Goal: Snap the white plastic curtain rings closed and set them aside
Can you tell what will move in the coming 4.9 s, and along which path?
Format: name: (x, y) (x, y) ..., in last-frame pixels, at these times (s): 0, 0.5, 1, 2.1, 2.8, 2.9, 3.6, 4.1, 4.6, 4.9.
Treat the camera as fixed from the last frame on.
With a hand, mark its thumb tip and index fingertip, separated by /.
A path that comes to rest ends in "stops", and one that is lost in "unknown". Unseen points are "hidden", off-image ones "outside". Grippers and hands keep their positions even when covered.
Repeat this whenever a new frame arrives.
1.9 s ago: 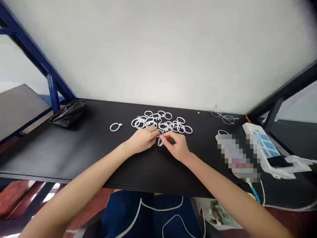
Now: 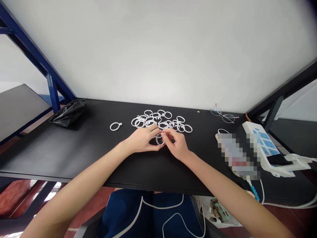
white plastic curtain ring: (160, 139) (127, 113) (115, 121) stops
left hand: (162, 143)/(159, 136) (131, 115)/(125, 115) (121, 122)/(114, 123) (120, 120)/(114, 120) (156, 133)/(158, 131) (156, 133)/(158, 131) (157, 133)/(159, 133) (156, 132)/(156, 133) (159, 136)/(160, 136) (160, 137)/(162, 137)
right hand: (163, 135)/(161, 135) (162, 136)/(160, 138) (160, 139)/(158, 138) (159, 142)/(162, 145) (160, 138)/(163, 141) (161, 138)/(162, 141) (160, 142)/(162, 143) (159, 141)/(161, 143) (160, 138)/(162, 138) (160, 139)/(161, 137)

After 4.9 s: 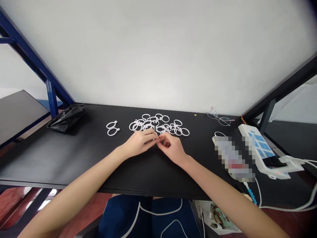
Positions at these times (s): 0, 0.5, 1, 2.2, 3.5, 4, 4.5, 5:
left hand: (157, 140)/(159, 141) (151, 144)/(157, 142) (156, 146)/(155, 140) (155, 144)/(156, 136) (157, 143)/(158, 135) (156, 144)/(159, 134) (160, 144)/(161, 138) (159, 143)/(154, 144)
right hand: (157, 143)/(158, 141) (156, 143)/(158, 144) (156, 143)/(158, 145) (158, 141)/(157, 141) (158, 139)/(158, 140) stops

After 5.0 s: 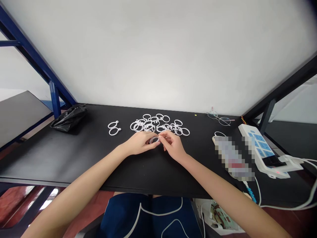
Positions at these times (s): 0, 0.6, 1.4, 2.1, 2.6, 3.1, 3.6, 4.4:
white plastic curtain ring: (155, 139) (152, 140) (151, 139) (123, 114) (114, 126) stops
white plastic curtain ring: hidden hidden hidden (135, 126) (135, 126) (137, 126) (140, 127) (143, 127)
left hand: (160, 143)/(155, 144) (155, 143)/(152, 141) (155, 142)/(152, 139) (128, 115)/(123, 111) (116, 127)/(115, 125) (137, 130)/(142, 124) (140, 132)/(144, 122) (147, 131)/(147, 127)

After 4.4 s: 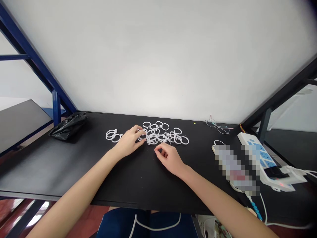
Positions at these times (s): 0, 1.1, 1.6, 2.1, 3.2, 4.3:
white plastic curtain ring: (141, 135) (144, 135) (146, 139) (146, 142) (147, 144) (147, 146)
left hand: (145, 139)/(146, 136) (149, 140)/(145, 144) (149, 139)/(150, 141) (148, 141)/(148, 145) (150, 145)/(151, 145) (147, 148)/(150, 145)

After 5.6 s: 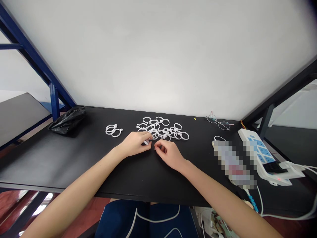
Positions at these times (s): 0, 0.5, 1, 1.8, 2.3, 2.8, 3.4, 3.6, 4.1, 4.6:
left hand: (149, 142)/(150, 142) (149, 142)/(150, 142) (149, 143)/(150, 142) (149, 143)/(150, 142) (149, 143)/(150, 142) (149, 136)/(149, 135) (148, 135)/(149, 136) (147, 135)/(150, 136) (148, 137)/(150, 137) (149, 137)/(150, 137)

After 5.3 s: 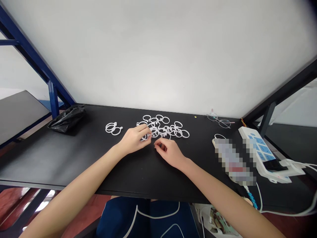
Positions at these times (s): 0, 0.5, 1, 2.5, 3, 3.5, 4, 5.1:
white plastic curtain ring: (146, 136) (146, 136) (146, 136) (149, 138) (149, 138) (150, 139) (151, 141) (121, 124)
left hand: (149, 135)/(150, 136) (149, 135)/(150, 136) (149, 136)/(150, 136) (157, 140)/(159, 138) (157, 139)/(158, 139) (157, 139)/(158, 139) (156, 138)/(151, 145) (132, 124)/(123, 125)

